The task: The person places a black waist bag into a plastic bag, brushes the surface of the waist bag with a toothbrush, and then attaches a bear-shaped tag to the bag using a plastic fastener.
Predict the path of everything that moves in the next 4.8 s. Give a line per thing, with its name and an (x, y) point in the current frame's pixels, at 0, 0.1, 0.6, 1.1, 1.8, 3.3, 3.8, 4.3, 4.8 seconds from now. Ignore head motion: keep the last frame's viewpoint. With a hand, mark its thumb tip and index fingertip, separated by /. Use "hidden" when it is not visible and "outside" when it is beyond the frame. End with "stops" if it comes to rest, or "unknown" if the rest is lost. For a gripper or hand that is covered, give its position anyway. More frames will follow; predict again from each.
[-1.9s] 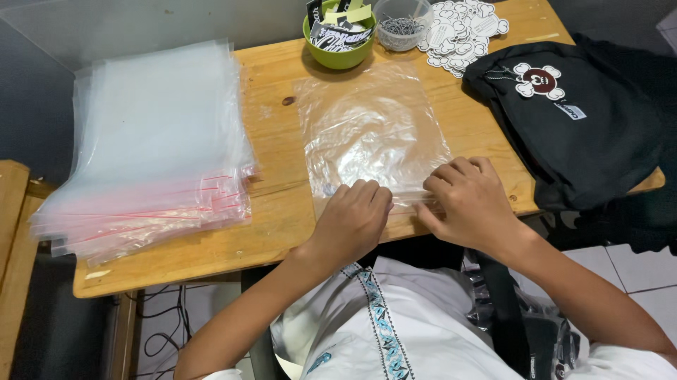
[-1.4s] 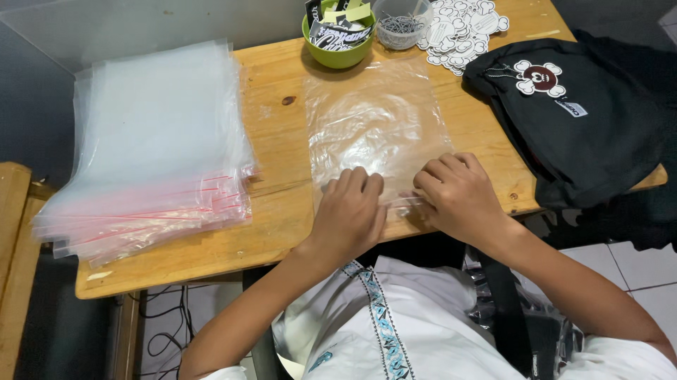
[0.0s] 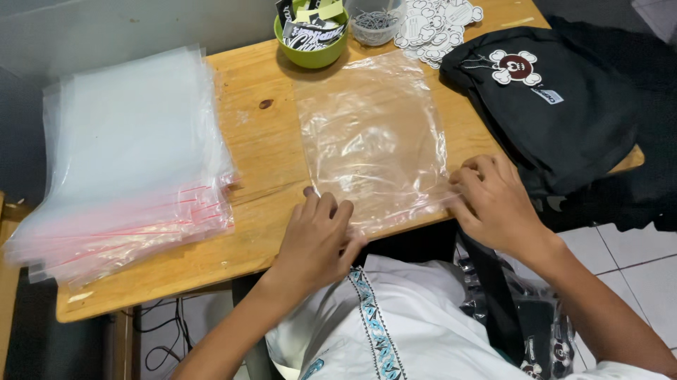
clear plastic zip bag: (373, 146) (376, 142) (373, 139) (373, 139) (373, 139) (374, 135) (361, 134) (364, 134) (347, 123)
black waist bag with bear tag: (545, 103) (545, 103) (552, 104) (551, 96) (459, 163) (451, 248) (447, 236) (411, 198) (378, 179)
left hand: (364, 241)/(344, 218) (397, 254)/(358, 215) (516, 79)/(485, 95) (511, 69)/(471, 85) (428, 105)/(423, 111) (369, 212)/(366, 216) (381, 195)/(372, 203) (424, 199)/(416, 203) (393, 189)/(381, 182)
right hand: (453, 197)/(455, 182) (463, 221)/(466, 179) (621, 103)/(646, 99) (623, 85)/(635, 82) (529, 126)/(506, 129) (514, 289)/(488, 242) (479, 262)/(464, 213) (435, 225)/(434, 192) (379, 191)/(414, 143)

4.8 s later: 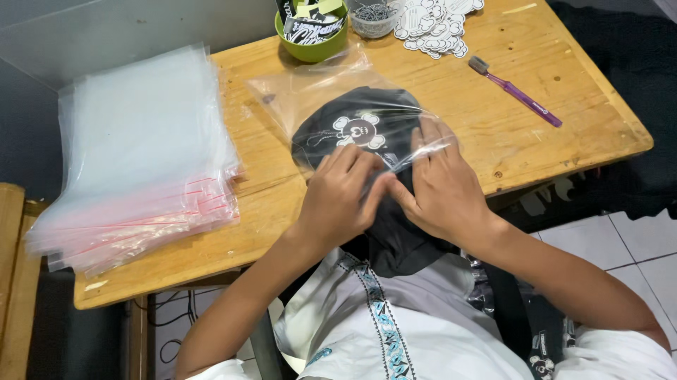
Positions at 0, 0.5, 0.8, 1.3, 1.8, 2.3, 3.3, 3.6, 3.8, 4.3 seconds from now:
clear plastic zip bag: (349, 114) (351, 126) (353, 133) (349, 132) (340, 136) (346, 137) (355, 142) (355, 142) (355, 142) (349, 129)
black waist bag with bear tag: (381, 169) (372, 172) (373, 168) (356, 140) (344, 135) stops
black rectangular brand sticker: hidden hidden hidden hidden hidden hidden hidden hidden (335, 11) (342, 39)
left hand: (393, 175)/(381, 169) (376, 225)/(364, 192) (364, 221)/(348, 200) (355, 225)/(337, 203) (332, 218)/(320, 219) (325, 215)/(312, 217) (331, 96)/(317, 91) (321, 56)/(311, 44) (319, 53)/(313, 44) (366, 205)/(345, 161)
right hand: (380, 179)/(415, 130) (397, 222)/(394, 168) (429, 252)/(439, 144) (414, 190)/(415, 160) (400, 189)/(399, 170) (428, 177)/(417, 156) (370, 72)/(375, 66) outside (334, 8)/outside (350, 26)/(362, 19)

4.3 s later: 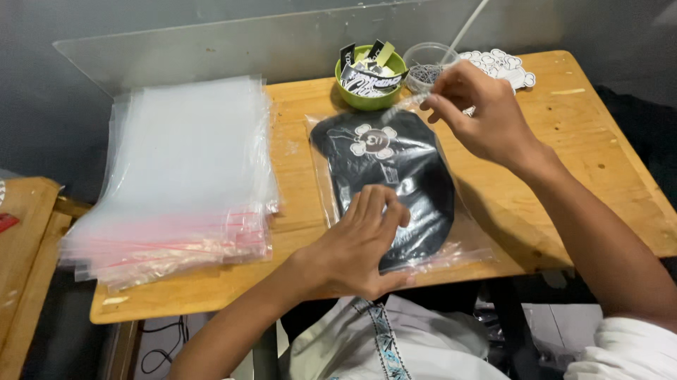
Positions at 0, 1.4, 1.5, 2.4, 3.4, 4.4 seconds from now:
black rectangular brand sticker: (407, 106) (392, 181) stops
left hand: (416, 277)/(400, 227) (400, 293)/(401, 260) (396, 287)/(401, 256) (395, 276)/(420, 235) (398, 275)/(419, 242) (400, 273)/(418, 241)
right hand: (424, 102)/(437, 98) (406, 286)/(418, 242) (433, 296)/(427, 271) (489, 247)/(492, 257) (477, 247)/(480, 256) (466, 249)/(473, 254)

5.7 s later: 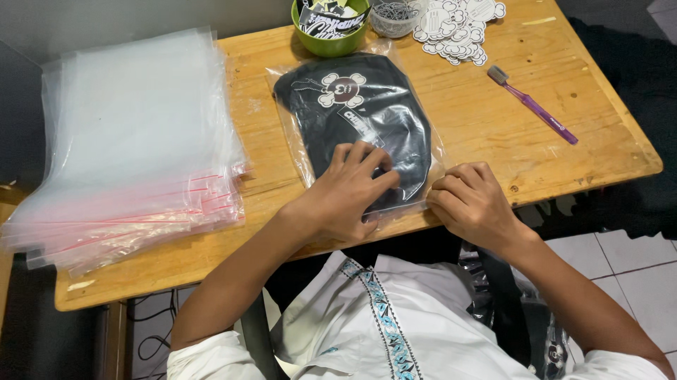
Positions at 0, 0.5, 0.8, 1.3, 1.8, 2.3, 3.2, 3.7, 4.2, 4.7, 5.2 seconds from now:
left hand: (370, 219)/(392, 187) (370, 226)/(391, 191) (365, 224)/(392, 189) (366, 222)/(393, 188) (366, 220)/(392, 186) (369, 220)/(392, 187) (373, 220)/(389, 188) (372, 224)/(390, 191) (388, 195)/(394, 180) (367, 230)/(395, 188) (367, 222)/(393, 190)
right hand: (429, 192)/(430, 198) (420, 194)/(426, 199) (417, 196)/(423, 201) (411, 199)/(416, 201) (405, 200)/(411, 200) (402, 201)/(408, 202) (390, 203)/(398, 205) (385, 203)/(393, 208) (390, 205)/(394, 207) (392, 201)/(399, 205) (398, 199)/(402, 203)

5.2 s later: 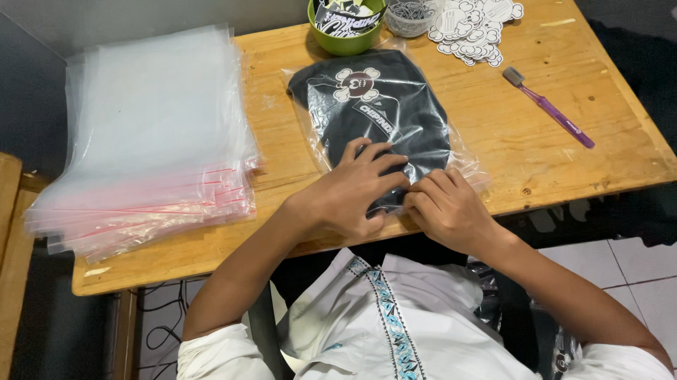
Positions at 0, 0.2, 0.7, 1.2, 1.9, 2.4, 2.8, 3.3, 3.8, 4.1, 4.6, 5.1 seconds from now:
clear plastic zip bag: (378, 131) (378, 128) (376, 130) (378, 132) (375, 132) (374, 131) (374, 131) (374, 131) (373, 131) (374, 130) (342, 157) (373, 158)
black waist bag with bear tag: (377, 126) (377, 122) (374, 124) (375, 125) (373, 124) (372, 124) (372, 125) (372, 125) (371, 125) (372, 124) (343, 146) (379, 147)
black rectangular brand sticker: (378, 119) (378, 119) (378, 119) (378, 119) (378, 119) (378, 119) (378, 119) (378, 119) (378, 119) (378, 119) (345, 141) (374, 147)
left hand: (377, 220)/(404, 189) (379, 211)/(403, 182) (374, 228)/(399, 188) (384, 202)/(398, 189) (375, 171)/(401, 169) (377, 169)/(399, 171) (377, 169)/(398, 170) (379, 170)/(398, 171) (379, 169)/(396, 171) (378, 168)/(395, 172) (368, 202)/(368, 171) (378, 206)/(391, 155)
right hand: (408, 198)/(412, 202) (409, 200)/(412, 203) (397, 199)/(404, 203) (393, 203)/(401, 209) (385, 207)/(391, 211) (378, 209)/(383, 213) (370, 212)/(377, 215) (367, 213)/(374, 218) (362, 213)/(368, 218) (355, 218)/(363, 221) (374, 115)/(382, 102) (410, 81)/(431, 82)

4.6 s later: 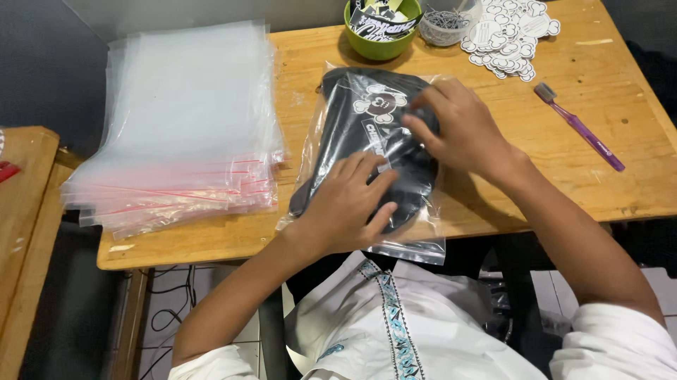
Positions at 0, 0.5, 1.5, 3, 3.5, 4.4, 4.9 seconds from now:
clear plastic zip bag: (370, 158) (400, 162) (459, 170) (434, 159) (441, 166) (432, 170) (444, 170)
black waist bag with bear tag: (372, 148) (407, 152) (463, 167) (440, 147) (446, 155) (436, 160) (449, 160)
black rectangular brand sticker: (376, 142) (402, 152) (451, 165) hidden hidden hidden hidden
left hand: (393, 205)/(396, 174) (402, 210)/(420, 161) (442, 218)/(453, 170) (414, 195)/(404, 138) (452, 140)/(469, 96) (455, 134)/(472, 101) (438, 143)/(458, 109)
right hand: (406, 119)/(415, 107) (443, 89)/(463, 92) (521, 107)/(503, 103) (442, 190)/(439, 136) (446, 202)/(442, 142) (418, 201)/(442, 139) (424, 204)/(445, 147)

